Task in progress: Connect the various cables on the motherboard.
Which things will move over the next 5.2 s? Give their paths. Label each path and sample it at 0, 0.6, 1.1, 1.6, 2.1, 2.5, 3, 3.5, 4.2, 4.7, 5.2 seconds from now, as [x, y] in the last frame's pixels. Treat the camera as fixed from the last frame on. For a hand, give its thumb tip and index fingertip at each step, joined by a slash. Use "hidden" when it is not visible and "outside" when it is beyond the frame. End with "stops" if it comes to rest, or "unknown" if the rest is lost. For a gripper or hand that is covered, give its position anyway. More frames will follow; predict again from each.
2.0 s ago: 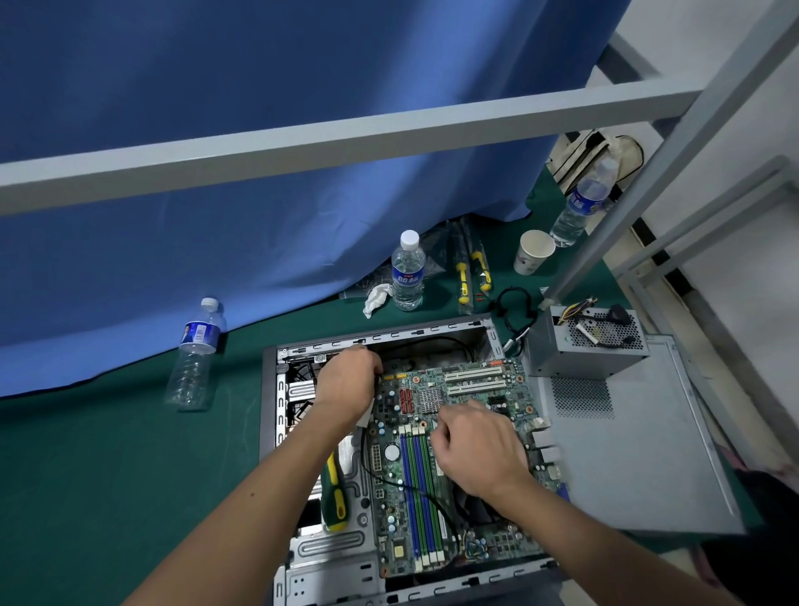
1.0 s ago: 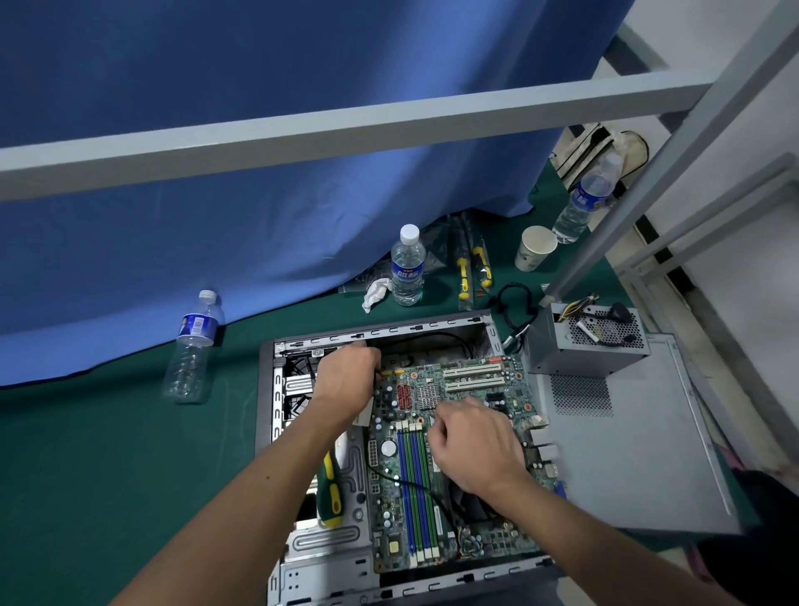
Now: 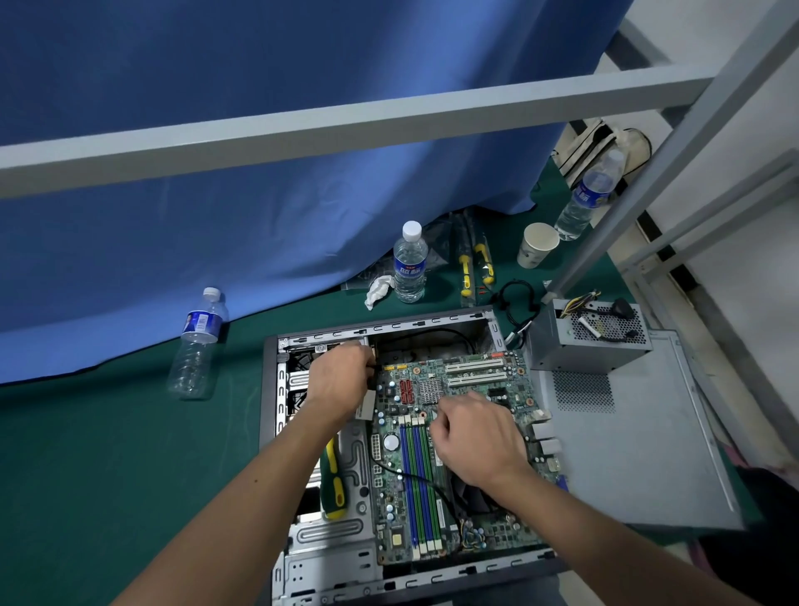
small black speaker with white-tagged cable: [603, 319] [603, 319] [616, 316] [604, 331] [601, 357] [580, 414] [573, 458] [568, 469] [572, 485] [561, 491] [553, 492]
left hand: [357, 365]/[368, 366] [399, 392]/[410, 351] [415, 412]/[432, 376] [412, 413]/[429, 387] [576, 410]/[547, 378] [549, 426]/[556, 429] [535, 454]/[537, 443] [532, 467]/[532, 458] [558, 487]/[542, 483] [553, 493]/[533, 494] [540, 495]/[521, 490]
right hand: [442, 414]/[442, 427] [442, 411]/[442, 421] [580, 343]/[579, 313] [608, 346]/[598, 341] [640, 355]/[625, 359] [610, 413]/[597, 425] [588, 492]/[580, 483] [589, 497]/[570, 489] [581, 503]/[578, 496] [570, 502]/[561, 495] [566, 496]/[557, 489]

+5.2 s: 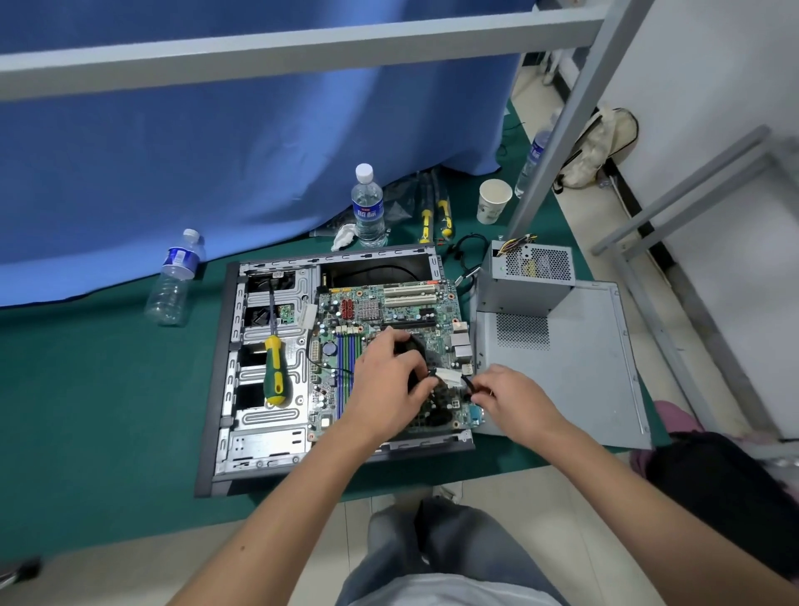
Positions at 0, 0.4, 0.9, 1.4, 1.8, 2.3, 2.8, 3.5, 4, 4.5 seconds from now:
left hand: [437, 377]/[425, 376] [429, 380]/[417, 385] [428, 379]/[416, 384] [428, 377]/[418, 379] [427, 380]/[417, 379] stops
right hand: [471, 391]/[467, 389] [469, 394]/[466, 394] [467, 391]/[467, 388] [467, 394]/[471, 396] [463, 397]/[468, 398] [462, 399]/[472, 403] [462, 396]/[469, 401] [463, 398]/[476, 403] [460, 398]/[467, 397] [459, 399]/[462, 394]

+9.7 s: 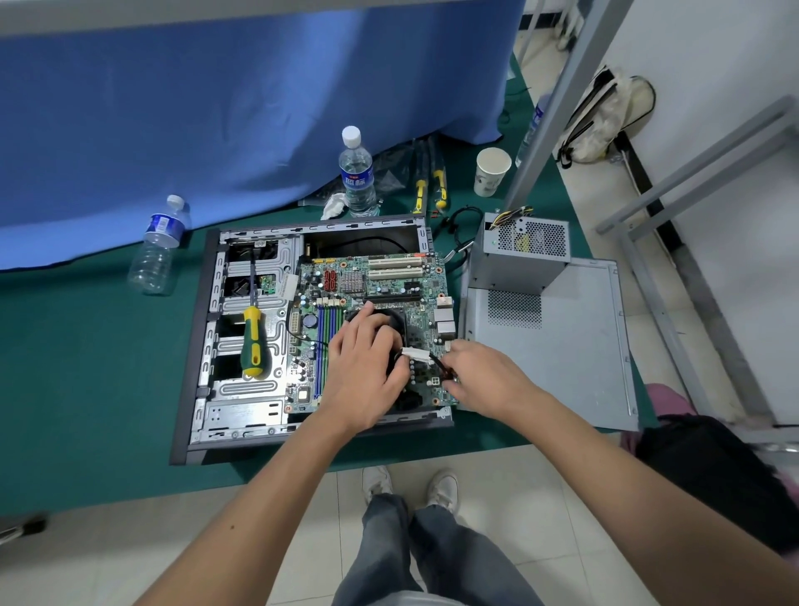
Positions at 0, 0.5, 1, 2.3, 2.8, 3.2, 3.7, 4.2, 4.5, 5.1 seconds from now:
green motherboard with black CPU fan: [371, 330] [371, 330] [371, 330] [371, 330] [371, 330] [371, 330] [371, 330] [372, 333] [374, 333] [419, 314]
small black speaker with white-tagged cable: [424, 359] [426, 358] [424, 360] [422, 356] [423, 354] [431, 381] [446, 358] [414, 372] stops
left hand: [400, 355]/[395, 351] [402, 355]/[396, 351] [401, 355]/[395, 351] [403, 354]/[395, 350] [406, 359]/[392, 357] [425, 354]/[414, 363] [331, 343]/[321, 342] [336, 337]/[321, 335] [352, 328]/[343, 337] [366, 328]/[368, 324]
right hand: [442, 377]/[445, 373] [444, 373]/[456, 381] [450, 369]/[452, 374] [446, 374]/[455, 376] [445, 374]/[455, 375] [430, 396]/[435, 388] [466, 337]/[444, 352] [401, 330]/[404, 314] [398, 324]/[399, 312] [406, 299]/[416, 286]

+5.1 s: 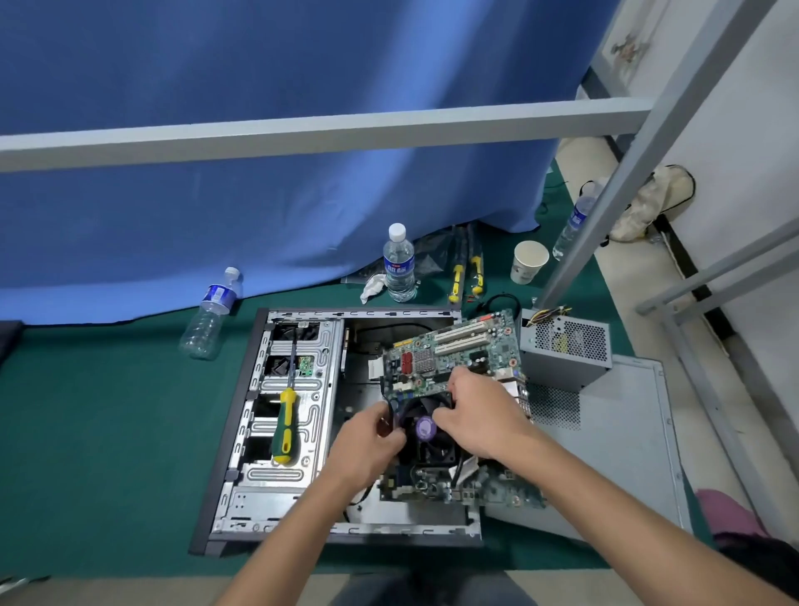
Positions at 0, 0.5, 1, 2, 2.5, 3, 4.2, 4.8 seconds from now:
green motherboard with black CPU fan: [452, 415] [421, 412] [400, 403] [386, 409] [390, 409] stops
left hand: [399, 431]/[401, 427] [377, 456]/[390, 403] [355, 448]/[361, 388] [352, 438]/[358, 398] [360, 450]/[375, 392] [369, 446]/[376, 401] [373, 448]/[380, 395] [382, 446]/[386, 393]
right hand: [441, 405]/[452, 391] [407, 399]/[418, 389] [382, 400]/[391, 392] [418, 458]/[405, 433] [436, 392]/[422, 371] [431, 387]/[422, 385] [398, 368]/[373, 337] [442, 305]/[443, 297]

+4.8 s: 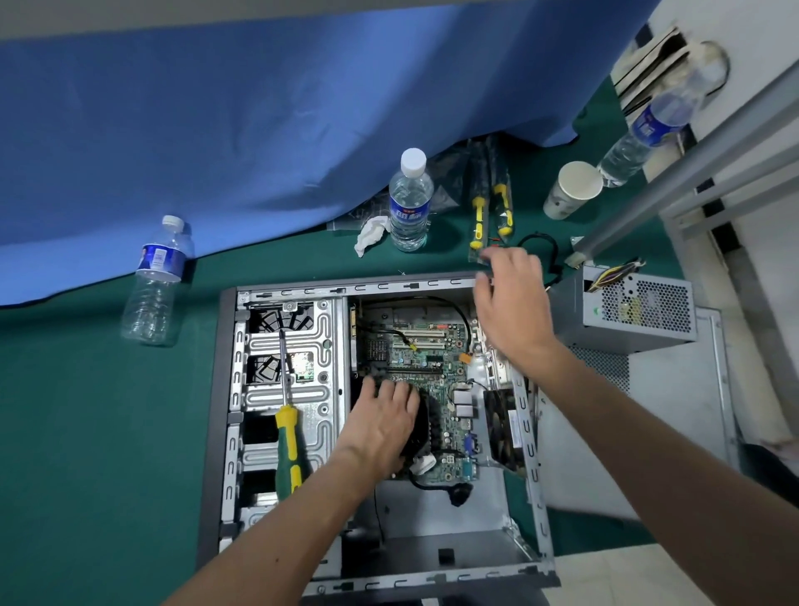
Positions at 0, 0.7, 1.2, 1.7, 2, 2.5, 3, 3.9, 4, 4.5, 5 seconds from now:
green motherboard with black CPU fan: [417, 400] [419, 392] [420, 394] [422, 391] [421, 392] [421, 392] [422, 389] [421, 389] [420, 389] [420, 390] [427, 387]
black cable with orange connector: [461, 314] [461, 314] [461, 314] [461, 314] [463, 304] [435, 314] [454, 330] stops
left hand: [411, 450]/[407, 384] [421, 440]/[411, 379] [402, 452]/[399, 372] [410, 437]/[418, 380] [460, 364]/[460, 325] [443, 343]/[448, 323] [438, 437]/[433, 362] [457, 414]/[424, 380] [426, 419]/[419, 372] [412, 439]/[416, 367] [428, 432]/[416, 378]
right hand: [483, 273]/[481, 259] [479, 272]/[476, 274] [476, 272]/[476, 274] [479, 273]/[476, 276] [500, 268]/[492, 268] [497, 269]/[490, 273] [488, 269]/[488, 273] stops

